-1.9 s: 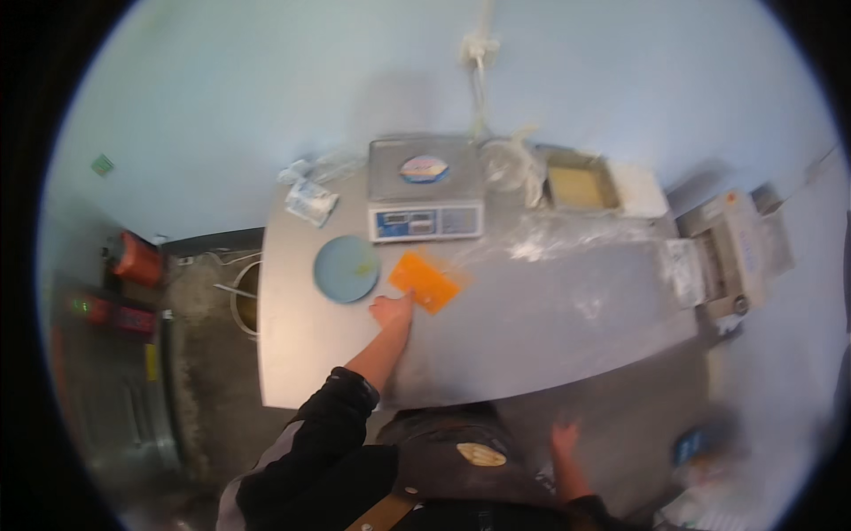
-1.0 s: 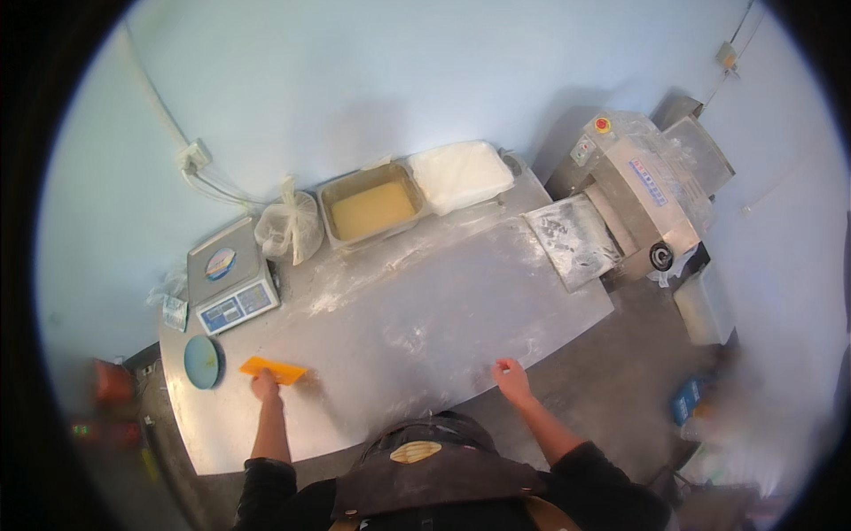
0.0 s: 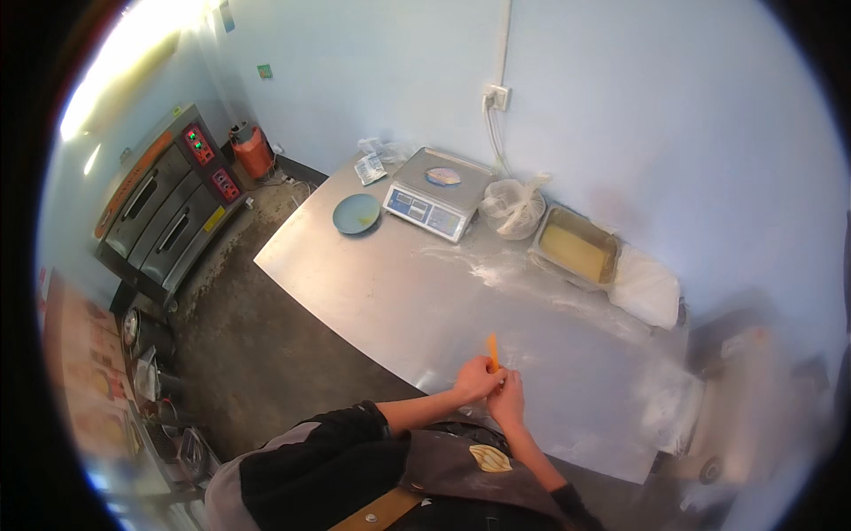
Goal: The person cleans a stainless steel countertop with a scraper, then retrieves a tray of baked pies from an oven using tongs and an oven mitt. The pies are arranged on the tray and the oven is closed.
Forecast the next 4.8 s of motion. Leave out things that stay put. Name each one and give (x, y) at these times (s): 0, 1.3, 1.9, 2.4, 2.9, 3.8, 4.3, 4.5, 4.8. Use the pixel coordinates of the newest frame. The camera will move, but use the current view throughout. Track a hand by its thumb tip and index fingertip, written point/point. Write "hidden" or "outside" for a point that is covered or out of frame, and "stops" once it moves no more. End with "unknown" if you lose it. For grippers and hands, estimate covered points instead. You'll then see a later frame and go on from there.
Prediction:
orange plastic dough scraper: (493, 354) (467, 277) stops
white and blue packet: (370, 169) (370, 169) (374, 178) (357, 160) (360, 177) (370, 186) (463, 267) (538, 335) (640, 446)
white and blue packet: (370, 145) (370, 145) (370, 145) (370, 145) (371, 146) (391, 159) (493, 254) (573, 334) (654, 471)
clear plastic bag: (396, 153) (396, 153) (399, 171) (383, 165) (378, 162) (401, 187) (551, 290) (618, 368) (641, 499)
left hand: (503, 373)/(491, 373) (360, 210)/(356, 205) (371, 183)/(366, 181) (358, 177)/(353, 173) (354, 195)/(353, 191) (367, 186)/(372, 188) (465, 256)/(475, 255) (550, 319)/(557, 322) (647, 443)/(647, 454)
right hand: (493, 383)/(499, 370) (441, 192)/(441, 184) (401, 171)/(406, 171) (388, 159)/(400, 146) (383, 153)/(388, 153) (405, 173)/(405, 181) (569, 304)/(552, 309) (622, 387)/(601, 378) (637, 518)/(634, 501)

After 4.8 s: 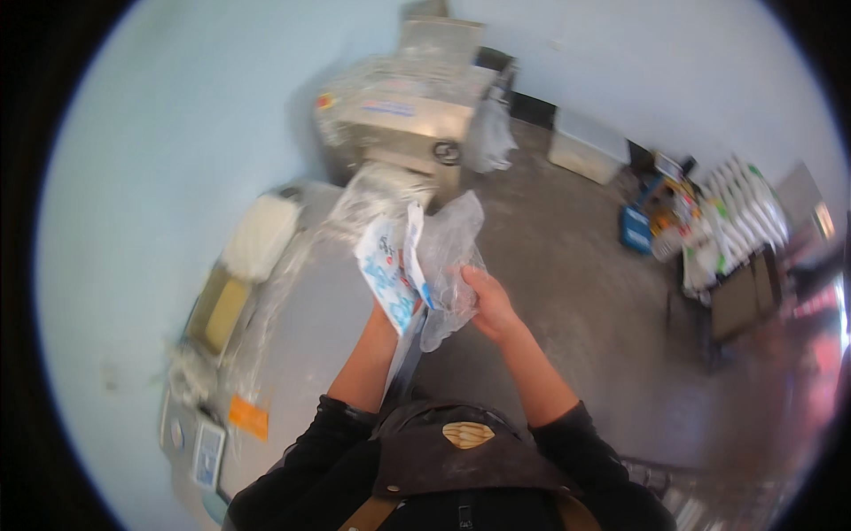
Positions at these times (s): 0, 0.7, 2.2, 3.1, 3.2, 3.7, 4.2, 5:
white and blue packet: (386, 273) (579, 194) (778, 384) (803, 395) (805, 388) (816, 374) (821, 372) (805, 367)
white and blue packet: (416, 252) (612, 193) (780, 395) (804, 395) (806, 391) hidden hidden hidden
clear plastic bag: (451, 263) (611, 231) (766, 407) (801, 403) (803, 397) (814, 379) (815, 379) hidden
left hand: (389, 258)/(401, 257) (582, 183)/(590, 193) (778, 387)/(779, 388) (797, 398)/(797, 401) (800, 384)/(800, 389) (812, 369)/(813, 369) (819, 371)/(818, 370) (784, 395)/(781, 394)
right hand: (471, 268)/(450, 273) (619, 247)/(626, 241) (771, 408)/(769, 402) (809, 393)/(807, 395) (809, 391)/(808, 391) (816, 379)/(816, 379) (821, 374)/(822, 372) (804, 369)/(803, 371)

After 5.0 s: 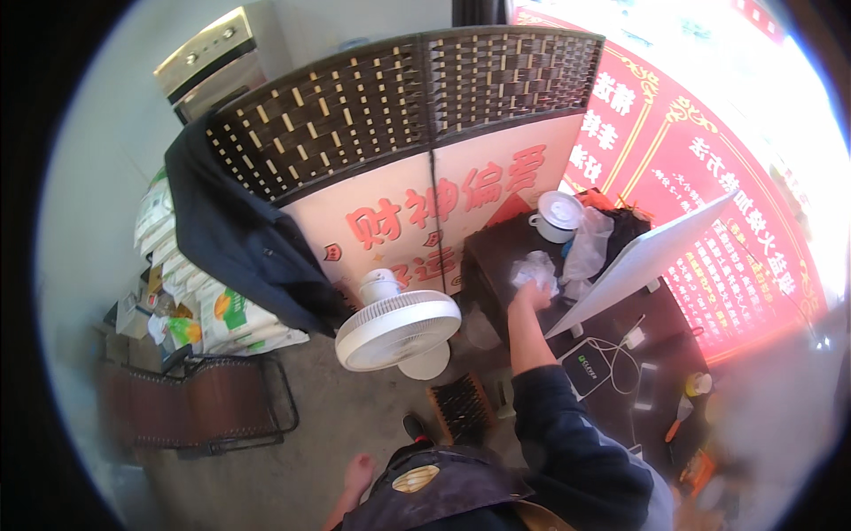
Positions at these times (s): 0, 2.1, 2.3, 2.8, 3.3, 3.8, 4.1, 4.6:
left hand: (375, 461)/(372, 456) outside (154, 513)/(157, 514) (137, 509)/(140, 510) unknown
right hand: (536, 282)/(544, 282) (167, 464)/(170, 462) (154, 457)/(157, 456) (122, 482)/(124, 483) (129, 513)/(130, 514) unknown

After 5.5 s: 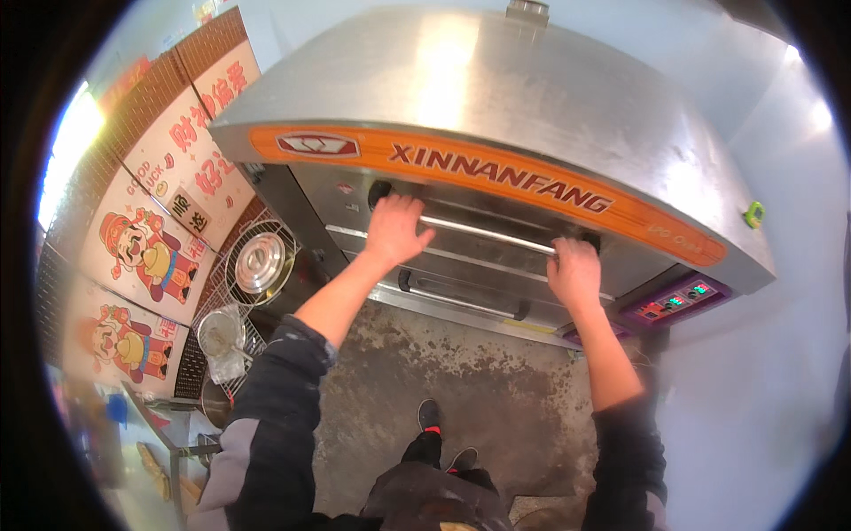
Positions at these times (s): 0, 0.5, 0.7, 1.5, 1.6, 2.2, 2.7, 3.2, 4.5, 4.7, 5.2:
upper steel oven door with bar handle: (479, 242) (455, 283) (454, 287) (478, 242) (479, 238) (478, 238) (478, 238) (478, 238) (478, 238) (478, 238) hidden
small green digital timer: (754, 214) (754, 214) (754, 214) (754, 214) (754, 214) (754, 214) (738, 213) (736, 210) hidden hidden hidden
left hand: (430, 234)/(421, 209) (420, 314)/(405, 299) (422, 324)/(409, 306) (428, 250)/(416, 227) (430, 242)/(416, 222) (413, 386)/(405, 361) (497, 401)/(479, 387) (504, 423)/(487, 412) (459, 527)/(458, 523) outside outside
right hand: (553, 262)/(558, 244) (519, 337)/(525, 329) (511, 346)/(517, 333) (537, 271)/(545, 261) (537, 266)/(544, 258) (747, 252)/(755, 243) (733, 220)/(730, 200) (733, 219)/(729, 195) (620, 393)/(622, 396) (497, 497)/(507, 491) outside

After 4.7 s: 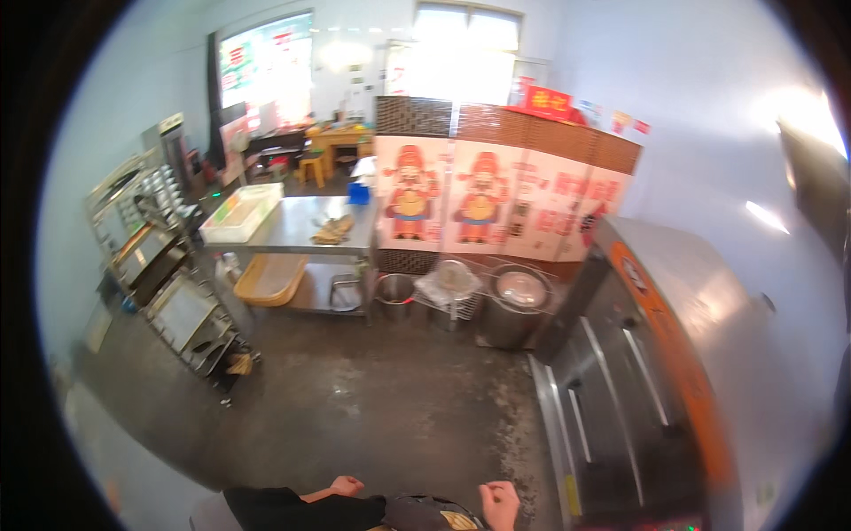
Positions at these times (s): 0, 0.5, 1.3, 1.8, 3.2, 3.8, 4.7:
left hand: (362, 484)/(364, 488) (262, 474)/(265, 475) (207, 511)/outside (187, 496)/(196, 517) (97, 435)/(100, 442) (87, 430)/(89, 432) (93, 430)/(91, 442)
right hand: (483, 488)/(488, 494) (353, 397)/(351, 382) (155, 407)/(153, 407) (116, 484)/(109, 481) (78, 382)/(80, 385) unknown

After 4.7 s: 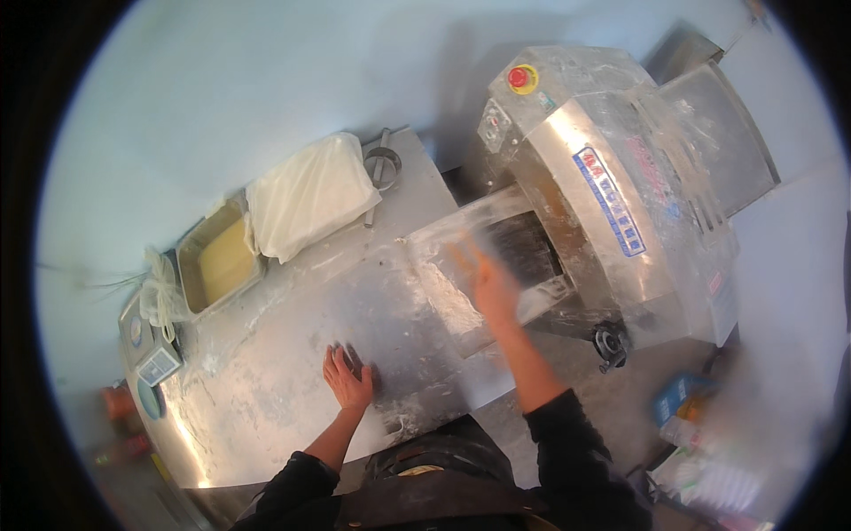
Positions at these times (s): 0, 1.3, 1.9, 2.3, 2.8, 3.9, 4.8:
orange plastic dough scraper: (464, 260) (522, 231) (530, 257) (473, 293) (472, 304) (460, 265) (455, 246)
right hand: (482, 272)/(483, 257) (544, 252)/(551, 246) (543, 282)/(547, 271) (487, 307)/(492, 302) (486, 309)/(488, 305) (478, 262)/(477, 258) (478, 246)/(479, 244)

